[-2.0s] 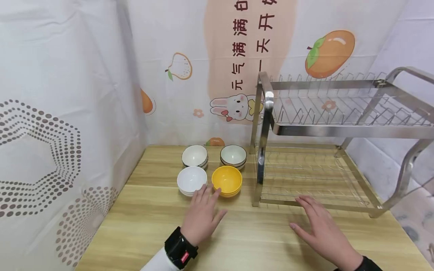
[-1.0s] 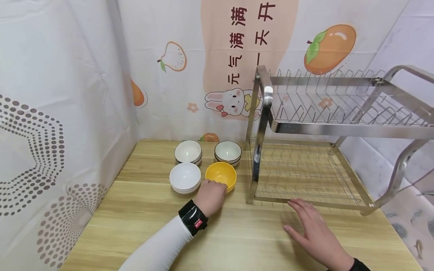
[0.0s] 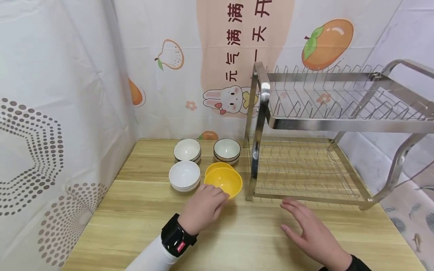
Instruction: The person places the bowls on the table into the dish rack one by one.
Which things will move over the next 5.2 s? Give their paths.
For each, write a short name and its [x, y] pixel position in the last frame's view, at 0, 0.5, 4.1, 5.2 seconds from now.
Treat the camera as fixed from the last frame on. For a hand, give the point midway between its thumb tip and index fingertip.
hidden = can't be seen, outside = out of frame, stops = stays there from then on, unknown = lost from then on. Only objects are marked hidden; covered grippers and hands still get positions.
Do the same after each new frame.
yellow bowl: [223, 183] [258, 218] [328, 149] [330, 148]
left hand: [233, 204] [262, 245] [264, 213] [240, 197]
right hand: [287, 217] [276, 242] [337, 158] [295, 211]

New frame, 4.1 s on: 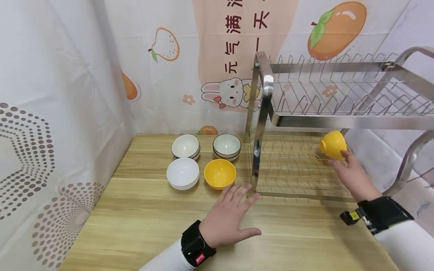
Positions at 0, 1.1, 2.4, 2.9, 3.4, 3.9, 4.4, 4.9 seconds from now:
yellow bowl: [220, 173] [220, 173] [221, 174] [246, 202] [268, 215] [274, 209] [315, 161] [314, 146]
left hand: [265, 214] [240, 196] [229, 190] [248, 225] [268, 241] [276, 233] [300, 249] [315, 257]
right hand: [343, 154] [298, 212] [300, 213] [286, 225] [284, 243] [290, 234] [330, 172] [327, 152]

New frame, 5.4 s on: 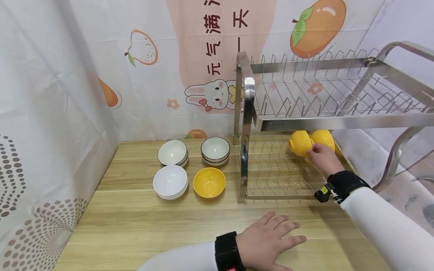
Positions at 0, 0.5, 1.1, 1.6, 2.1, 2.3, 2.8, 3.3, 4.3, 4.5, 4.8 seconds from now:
yellow bowl: [210, 183] [210, 183] [210, 183] [210, 183] [210, 183] [209, 183] [211, 190] [241, 219] [271, 223] [269, 219] [280, 191]
left hand: [306, 259] [303, 256] [267, 225] [256, 221] [223, 196] [221, 197] [220, 205] [243, 242] [272, 247] [272, 240] [277, 228]
right hand: [314, 150] [315, 150] [303, 181] [288, 215] [291, 215] [290, 216] [288, 217] [278, 233] [282, 252] [282, 244] [293, 206]

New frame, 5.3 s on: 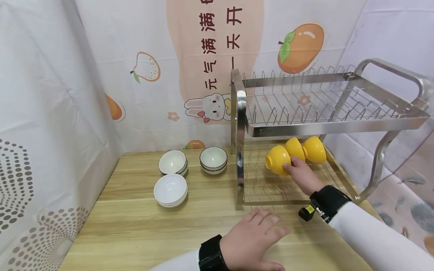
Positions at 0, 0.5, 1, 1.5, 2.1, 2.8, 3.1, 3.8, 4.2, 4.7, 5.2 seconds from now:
yellow bowl: [278, 160] [275, 152] stops
pale dark-rimmed ceramic bowl: [213, 158] [213, 158] [213, 158] [213, 158] [213, 158] [213, 158] [214, 157] [214, 158] [212, 156] [212, 188] [246, 220]
left hand: [291, 252] [291, 249] [288, 246] [276, 235] [249, 221] [228, 172] [225, 166] [224, 169] [223, 169] [222, 207] [245, 245]
right hand: [288, 164] [285, 155] [282, 157] [289, 159] [295, 215] [303, 232] [307, 234] [305, 234] [302, 233] [289, 239] [271, 241]

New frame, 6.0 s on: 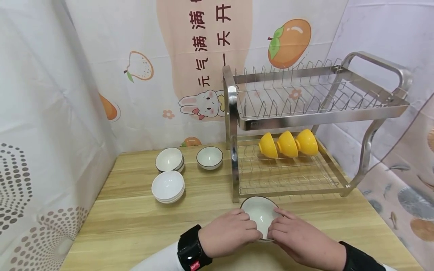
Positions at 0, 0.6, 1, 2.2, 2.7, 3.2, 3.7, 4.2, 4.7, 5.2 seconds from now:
pale dark-rimmed ceramic bowl: [260, 218] [271, 180] [259, 157] [251, 147] stops
left hand: [260, 243] [270, 229] [285, 240] [288, 236] [279, 234] [247, 210] [240, 207] [223, 178] [222, 168] [219, 168]
right hand: [273, 245] [279, 188] [267, 157] [257, 147] [260, 151] [278, 181] [289, 201] [294, 212] [303, 216] [301, 218]

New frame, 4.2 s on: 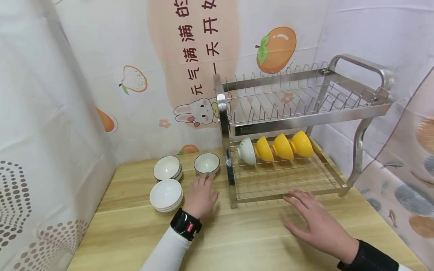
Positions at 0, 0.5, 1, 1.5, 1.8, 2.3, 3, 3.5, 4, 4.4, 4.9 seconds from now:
pale dark-rimmed ceramic bowl: [207, 164] [207, 163] [206, 164] [204, 181] [200, 198] [220, 226] [250, 230] [250, 224] [262, 194] [253, 174] [243, 165]
left hand: [220, 184] [219, 174] [217, 174] [213, 193] [209, 213] [223, 250] [251, 256] [252, 246] [261, 241] [268, 248] [265, 246]
right hand: [290, 214] [300, 218] [298, 219] [292, 221] [282, 226] [263, 246] [268, 255] [267, 246] [275, 205] [264, 178] [251, 167]

